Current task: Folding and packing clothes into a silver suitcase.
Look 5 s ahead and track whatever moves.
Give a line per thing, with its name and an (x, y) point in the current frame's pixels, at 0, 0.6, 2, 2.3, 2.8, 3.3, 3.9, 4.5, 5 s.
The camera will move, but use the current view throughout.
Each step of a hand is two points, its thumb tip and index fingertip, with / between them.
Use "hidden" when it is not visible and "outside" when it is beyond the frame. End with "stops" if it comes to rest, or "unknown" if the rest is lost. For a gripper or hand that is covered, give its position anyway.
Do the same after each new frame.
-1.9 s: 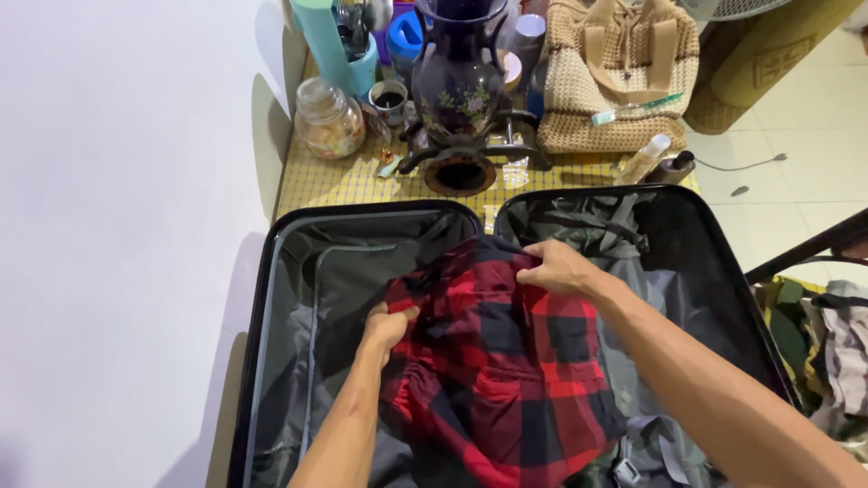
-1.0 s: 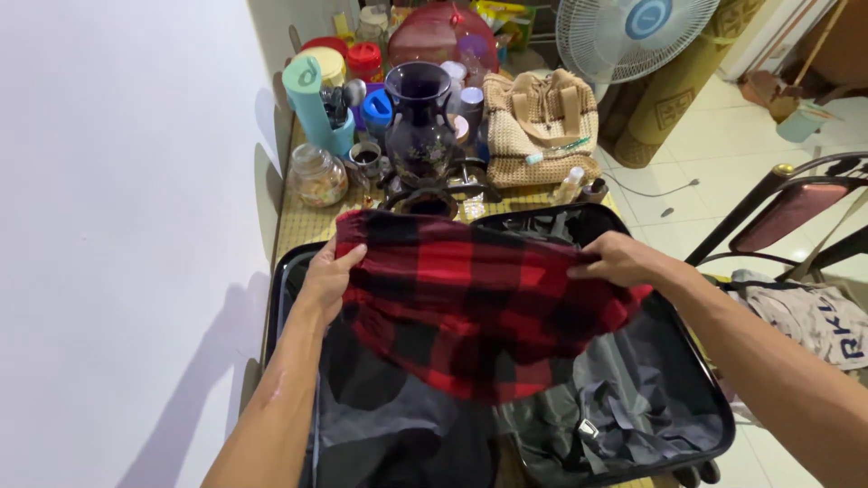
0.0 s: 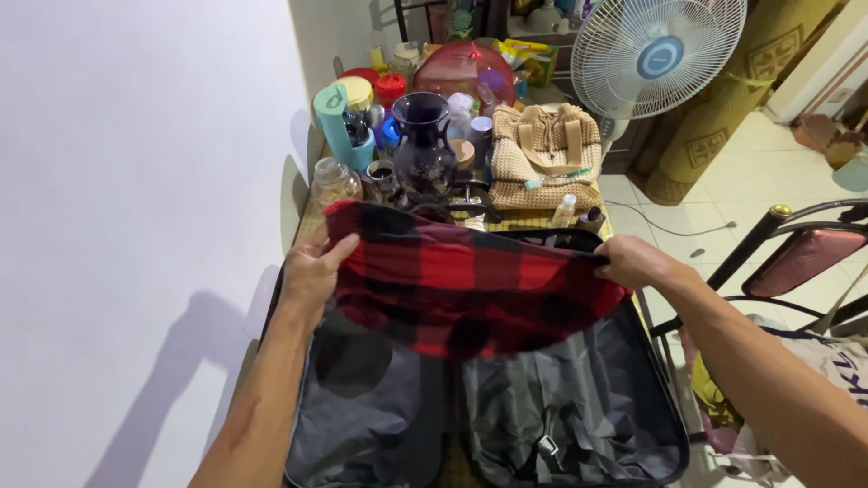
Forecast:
red and black plaid garment: (468, 287) (458, 288) (429, 270) (435, 256) (456, 272) (450, 273) (451, 324) (459, 340) (471, 340)
left hand: (353, 239)/(354, 217) (424, 207)/(417, 194) (316, 155)/(323, 156) (309, 195)/(311, 182) (332, 238)/(327, 206) (317, 247)/(323, 225) (346, 296)/(337, 259) (347, 296)/(348, 281) (356, 317)/(364, 318)
right hand: (600, 276)/(596, 270) (472, 289)/(472, 278) (539, 277)/(541, 275) (571, 241)/(564, 240) (609, 229)/(597, 225) (574, 246)/(574, 239) (573, 296)/(570, 300) (569, 299)/(562, 305) (563, 270)/(555, 271)

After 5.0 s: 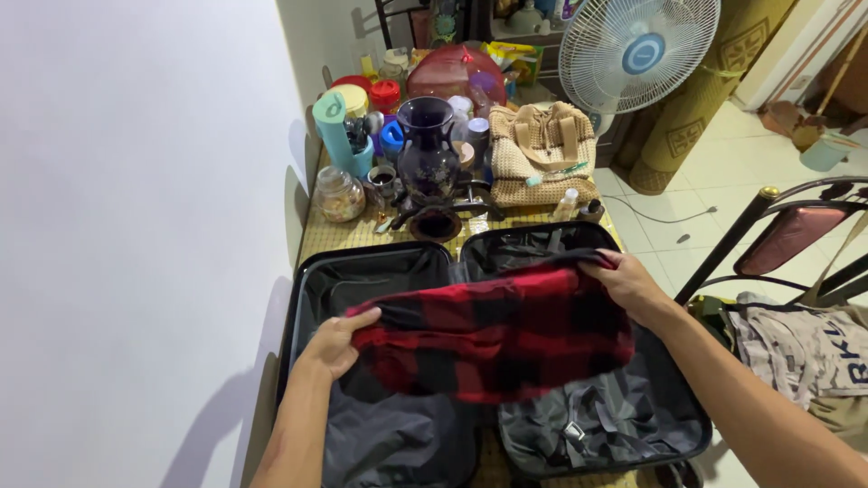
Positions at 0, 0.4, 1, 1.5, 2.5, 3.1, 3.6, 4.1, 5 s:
red and black plaid garment: (495, 332) (485, 335) (522, 319) (488, 252) (508, 302) (486, 284) (510, 294) (493, 298) (542, 304)
left hand: (378, 314)/(385, 315) (375, 294)/(351, 269) (505, 285)/(479, 251) (534, 307)/(519, 268) (463, 263)/(469, 241) (476, 234)/(473, 206) (469, 241)/(464, 239) (511, 290)/(501, 234) (513, 359)/(518, 276)
right hand: (583, 259)/(574, 260) (570, 271)/(578, 284) (518, 246)/(510, 247) (503, 250)/(500, 241) (557, 256)/(542, 234) (555, 256)/(555, 196) (527, 269)/(520, 254) (514, 260)/(497, 237) (547, 221)/(536, 211)

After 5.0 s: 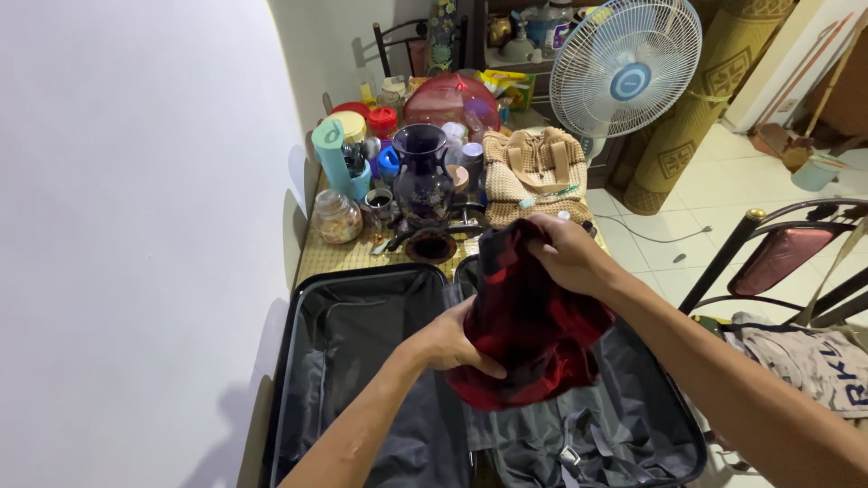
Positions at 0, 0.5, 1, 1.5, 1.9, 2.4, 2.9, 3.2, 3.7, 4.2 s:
red and black plaid garment: (526, 323) (502, 305) (513, 336) (524, 345) (487, 315) (457, 303) (449, 304) (448, 315) (485, 343) (485, 351)
left hand: (497, 378)/(503, 295) (459, 302)/(472, 282) (465, 276)/(483, 267) (467, 314)/(477, 290) (464, 311)/(465, 297) (438, 279)/(438, 285) (426, 284)/(435, 284) (443, 308)/(440, 282) (447, 326)/(452, 297) (463, 314)/(477, 290)
right hand: (530, 242)/(519, 232) (546, 251)/(527, 227) (513, 322)/(492, 267) (530, 337)/(510, 305) (549, 303)/(537, 263) (516, 329)/(509, 323) (515, 330)/(512, 330) (484, 321)/(481, 261) (506, 340)/(498, 312) (492, 351)/(478, 300)

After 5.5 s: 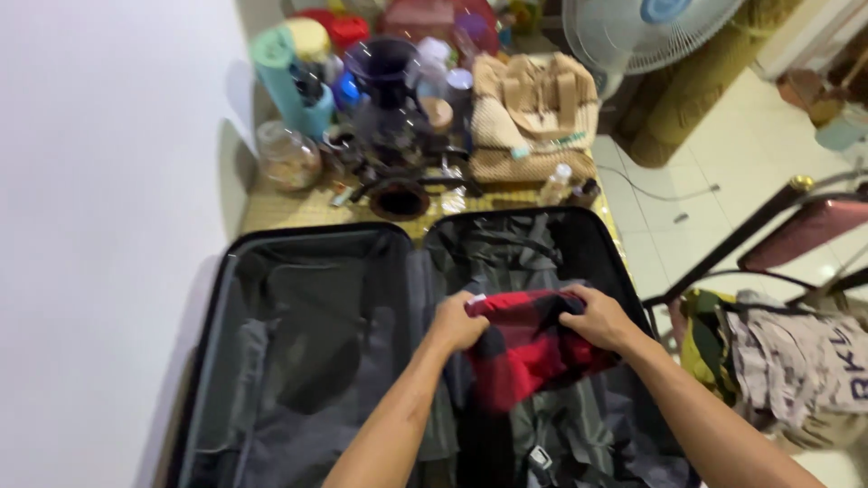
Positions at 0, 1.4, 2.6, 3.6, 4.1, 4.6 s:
red and black plaid garment: (532, 342) (524, 325) (524, 320) (521, 333) (522, 333) (516, 337)
left hand: (486, 323)/(479, 306) (517, 323)/(511, 282) (521, 312)/(493, 278) (509, 318)/(484, 279) (509, 318)/(493, 279) (506, 319)/(485, 270)
right hand: (563, 318)/(563, 293) (512, 308)/(519, 280) (546, 304)/(562, 272) (539, 318)/(543, 297) (540, 285)/(564, 279) (519, 325)/(519, 283)

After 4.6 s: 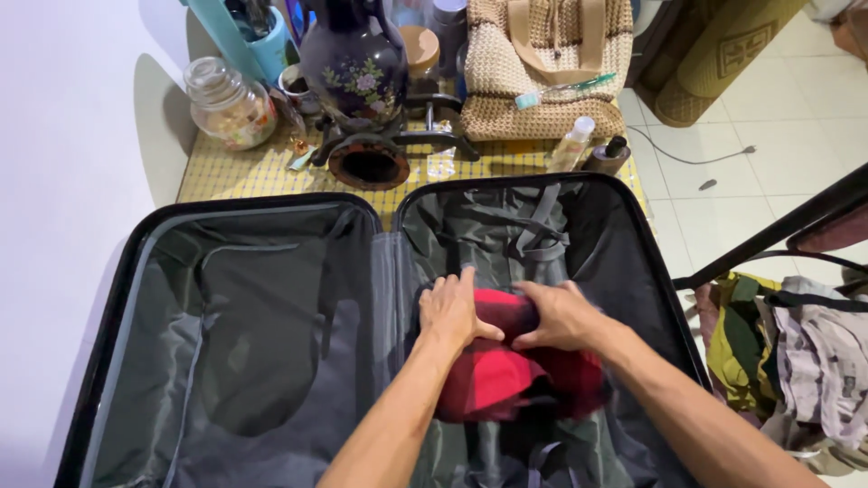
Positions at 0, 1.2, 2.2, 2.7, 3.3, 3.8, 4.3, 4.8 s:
red and black plaid garment: (509, 355) (262, 367) (274, 361) (265, 360) (275, 356) (282, 350) (282, 335) (270, 338)
left hand: (496, 331)/(472, 267) (202, 362)/(182, 339) (240, 340)/(226, 312) (230, 361)/(193, 327) (248, 351)/(215, 314) (239, 357)/(227, 335) (264, 362)/(248, 355) (250, 433)/(250, 386)
right hand: (512, 342)/(515, 286) (290, 333)/(289, 293) (294, 324)/(288, 280) (275, 342)/(291, 286) (298, 334)/(336, 275) (274, 296)/(285, 259) (271, 440)/(259, 376) (300, 401)/(291, 373)

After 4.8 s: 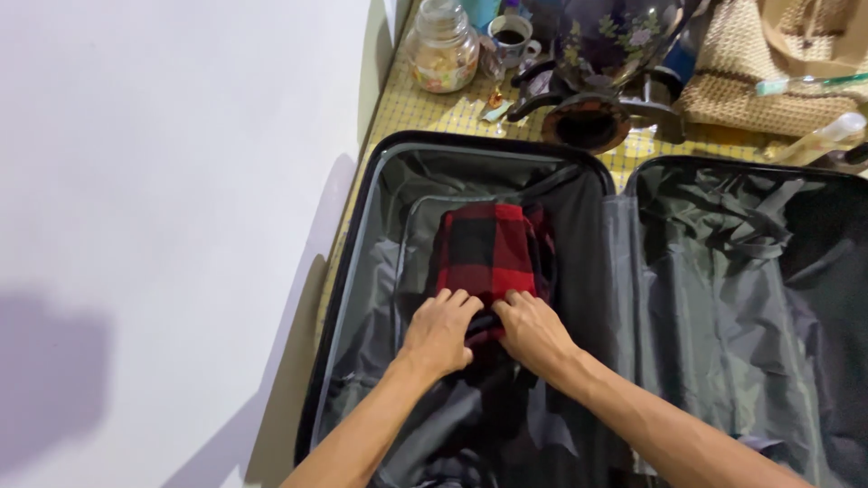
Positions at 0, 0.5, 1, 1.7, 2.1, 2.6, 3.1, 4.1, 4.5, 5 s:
red and black plaid garment: (491, 268) (488, 267) (490, 264) (492, 264) (492, 255) (493, 247) (505, 236) (503, 231) (505, 234) (492, 228)
left hand: (473, 353)/(480, 308) (459, 322)/(472, 300) (470, 316)/(468, 298) (472, 315)/(482, 296) (484, 309)/(480, 289) (484, 282)/(483, 266) (493, 260)/(496, 238) (502, 240)/(499, 217) (493, 226)/(493, 218) (490, 237)/(479, 219)
right hand: (504, 335)/(497, 307) (514, 346)/(503, 307) (507, 306)/(505, 301) (504, 296)/(510, 284) (506, 320)/(503, 297) (502, 303)/(500, 266) (520, 278)/(516, 251) (514, 264)/(506, 209) (504, 252)/(510, 216) (504, 233)/(496, 189)

